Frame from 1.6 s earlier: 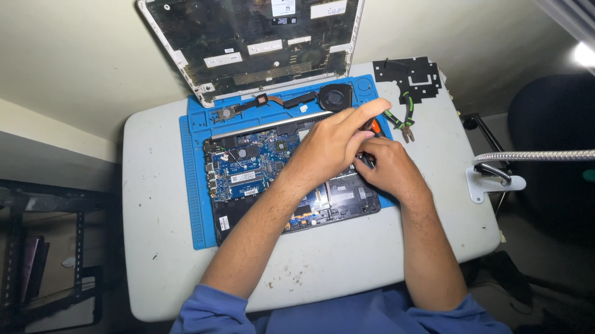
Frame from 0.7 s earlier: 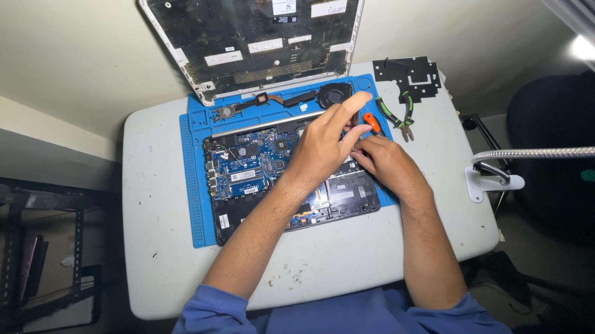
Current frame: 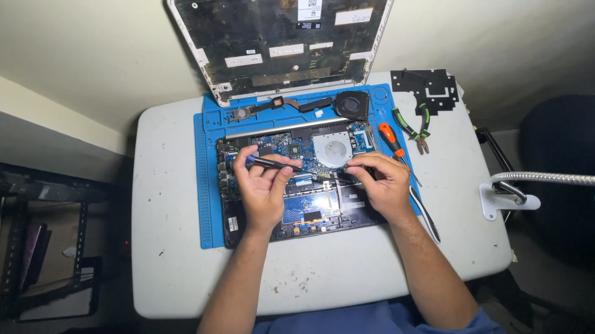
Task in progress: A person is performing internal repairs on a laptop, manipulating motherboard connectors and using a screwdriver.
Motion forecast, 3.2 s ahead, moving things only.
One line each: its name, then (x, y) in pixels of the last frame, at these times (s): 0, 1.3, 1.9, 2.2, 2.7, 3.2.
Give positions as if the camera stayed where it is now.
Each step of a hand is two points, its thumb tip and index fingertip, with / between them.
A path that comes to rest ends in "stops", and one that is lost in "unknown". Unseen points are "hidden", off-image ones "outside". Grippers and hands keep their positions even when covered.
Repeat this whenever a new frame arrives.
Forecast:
purple-capped precision screwdriver: (277, 164) (279, 172) (256, 163) (255, 164) (244, 163) (231, 161)
short white ribbon cable: hidden hidden (356, 164) (356, 164) (360, 163) (341, 125)
left hand: (286, 167)/(254, 147) (290, 176)/(260, 156) (254, 164)/(218, 157) (256, 165)/(218, 158) (243, 164)/(204, 158) (230, 161)/(190, 158)
right hand: (347, 165)/(350, 164) (324, 182)/(328, 177) (358, 165)/(360, 146) (356, 170)/(357, 161) (362, 165)/(364, 160) (350, 129)/(349, 122)

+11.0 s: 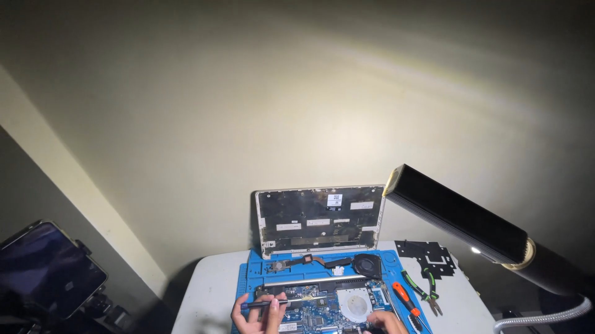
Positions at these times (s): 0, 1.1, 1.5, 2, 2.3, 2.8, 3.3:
purple-capped precision screwdriver: (271, 302) (272, 278) (272, 298) stops
gray metal tweezers: hidden hidden hidden (389, 295) (409, 289) (358, 321) (368, 321)
left hand: (277, 301)/(249, 295) (274, 276)/(241, 268) (275, 295)/(242, 286) stops
right hand: (357, 324)/(362, 309) (359, 280)/(357, 267) (388, 296)/(397, 298) (393, 308)/(399, 311) (410, 292)/(406, 309) outside/(364, 323) outside/(371, 320)

